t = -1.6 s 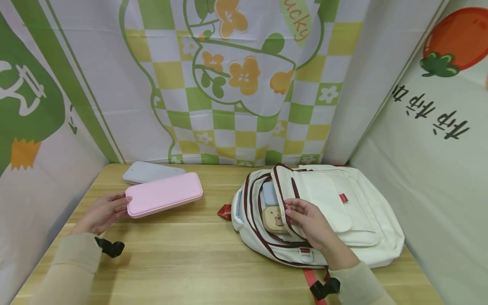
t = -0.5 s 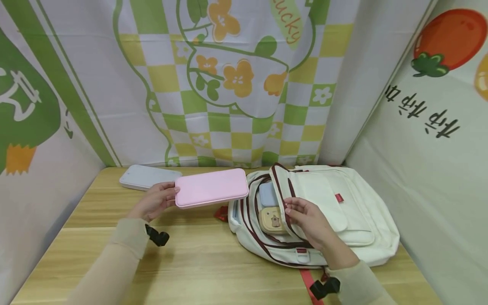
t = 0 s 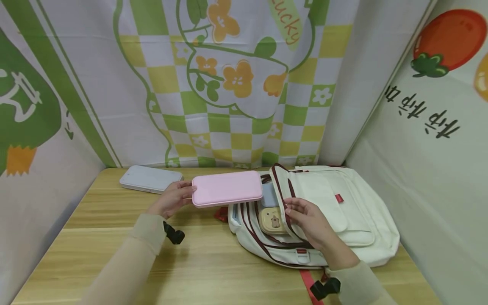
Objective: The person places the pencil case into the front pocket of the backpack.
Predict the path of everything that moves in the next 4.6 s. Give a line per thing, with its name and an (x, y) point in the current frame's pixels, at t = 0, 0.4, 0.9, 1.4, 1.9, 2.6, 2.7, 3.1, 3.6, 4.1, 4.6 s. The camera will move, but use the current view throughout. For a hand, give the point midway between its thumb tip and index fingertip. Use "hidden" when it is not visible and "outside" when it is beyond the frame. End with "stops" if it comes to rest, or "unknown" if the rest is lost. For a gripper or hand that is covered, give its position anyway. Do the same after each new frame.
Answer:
pink pencil case: (227, 188) (239, 187) (251, 191) (255, 191) (260, 190) (262, 192) stops
left hand: (201, 186) (214, 185) (228, 185) (237, 183) (248, 184) (257, 188) (257, 188) (261, 189) (258, 186) (236, 178) (207, 174)

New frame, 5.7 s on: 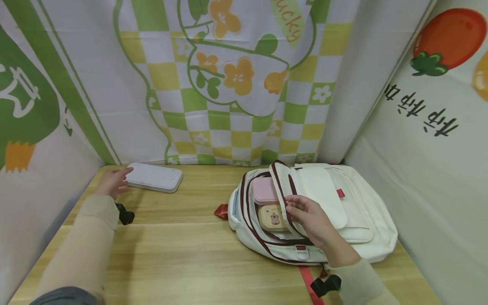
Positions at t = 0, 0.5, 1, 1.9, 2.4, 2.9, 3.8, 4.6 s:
pale lavender-white pencil case: (152, 177) (151, 177) (152, 176) (154, 180) (155, 185) (158, 183) (158, 185) (155, 188)
left hand: (133, 168) (131, 174) (136, 178) (136, 181) (136, 189) (138, 189) (135, 188) (132, 194)

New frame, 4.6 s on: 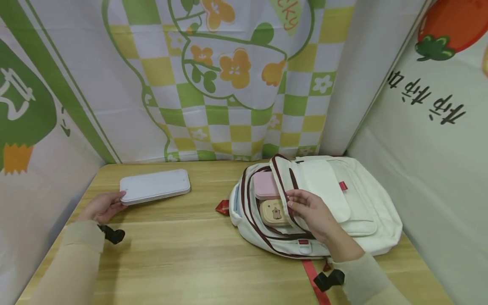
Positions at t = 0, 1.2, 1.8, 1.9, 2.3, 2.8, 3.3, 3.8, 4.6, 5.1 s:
pale lavender-white pencil case: (155, 186) (182, 176) (207, 182) (211, 183) (224, 189) (240, 192) (250, 196) (254, 197) (260, 200) (266, 205)
left hand: (133, 192) (158, 181) (180, 181) (184, 182) (196, 186) (212, 188) (223, 191) (230, 196) (247, 202) (261, 206)

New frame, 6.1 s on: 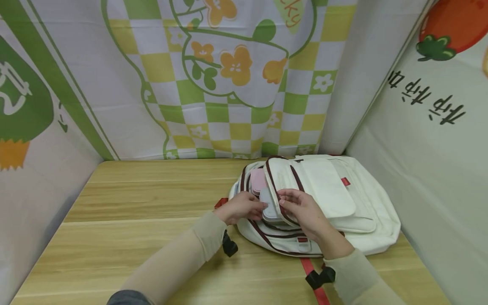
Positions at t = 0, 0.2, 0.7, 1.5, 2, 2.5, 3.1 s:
left hand: (269, 207) (268, 206) (252, 182) (262, 185) (260, 186) (267, 200) (270, 198)

